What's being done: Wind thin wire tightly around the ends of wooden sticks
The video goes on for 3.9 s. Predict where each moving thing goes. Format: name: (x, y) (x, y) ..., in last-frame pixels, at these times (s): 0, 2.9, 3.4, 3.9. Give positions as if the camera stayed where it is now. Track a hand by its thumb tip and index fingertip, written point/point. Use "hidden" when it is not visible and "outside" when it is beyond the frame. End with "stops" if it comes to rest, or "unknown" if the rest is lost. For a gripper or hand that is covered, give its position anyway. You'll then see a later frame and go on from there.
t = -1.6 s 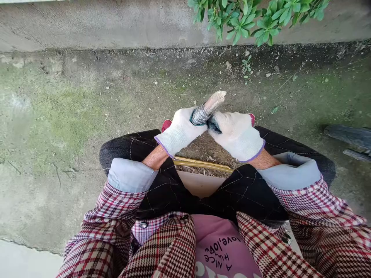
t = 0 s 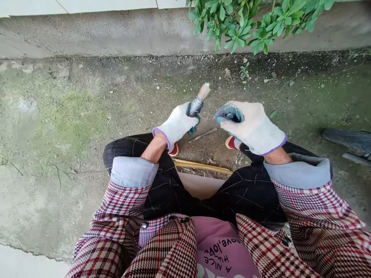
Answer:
thick wooden stick wound with wire: (196, 107) (204, 175) (200, 173) (194, 153)
left hand: (197, 121)/(199, 115) (197, 180)/(198, 172) (197, 176)/(196, 171) (195, 164)/(191, 160)
right hand: (221, 120)/(217, 121) (221, 165)/(217, 163) (210, 177)/(206, 177) (204, 182)/(200, 180)

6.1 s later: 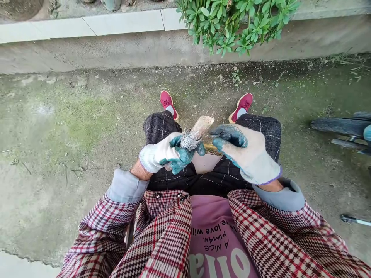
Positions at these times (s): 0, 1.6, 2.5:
thick wooden stick wound with wire: (190, 141) (193, 136) (198, 142)
left hand: (194, 158)/(205, 153) (203, 154)/(196, 147) (199, 148)/(197, 142)

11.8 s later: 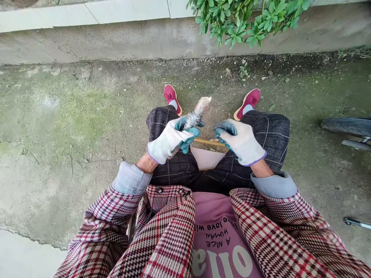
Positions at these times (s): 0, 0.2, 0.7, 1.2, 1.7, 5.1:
right hand: (218, 133)/(215, 131) (220, 132)/(219, 132) (217, 135)/(215, 132) (219, 135)/(215, 134) (217, 133)/(213, 129) (212, 142)/(210, 144)

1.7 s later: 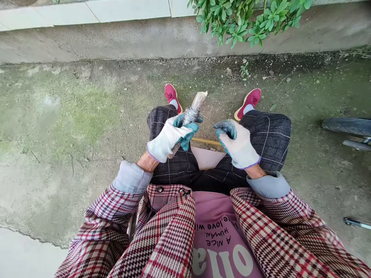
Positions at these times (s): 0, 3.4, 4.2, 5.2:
thick wooden stick wound with wire: (190, 117) (189, 117) (199, 130) (170, 111)
left hand: (200, 132)/(200, 121) (200, 131)/(198, 125) (200, 138)/(199, 134) (181, 111)/(183, 105)
right hand: (218, 133)/(214, 129) (213, 141)/(211, 144) (214, 138)/(211, 141) (214, 140)/(213, 141)

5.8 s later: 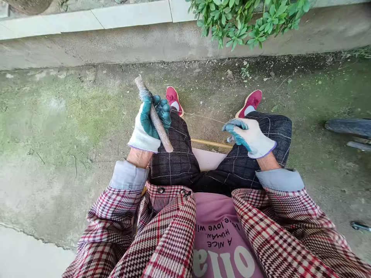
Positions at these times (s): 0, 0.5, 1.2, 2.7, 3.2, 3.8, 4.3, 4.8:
thick wooden stick wound with wire: (154, 115) (140, 117) (124, 115) (183, 125) (179, 125) (177, 126) (174, 127) (176, 135)
thin short wooden stick: (231, 139) (237, 138) (222, 133) hidden hidden hidden hidden hidden
left hand: (150, 94)/(162, 98) (129, 95)/(132, 97) (104, 95)/(109, 97) (193, 118)/(193, 118) (185, 110)/(187, 113) (185, 111)/(185, 113) (183, 116)/(182, 113) (184, 124)/(185, 125)
right hand: (226, 128)/(223, 131) (234, 124)/(235, 125) (236, 123)/(236, 123) (210, 141)/(204, 131) (211, 141)/(205, 133) (216, 134)/(214, 135) (209, 134)/(208, 138) (200, 140)/(201, 142)

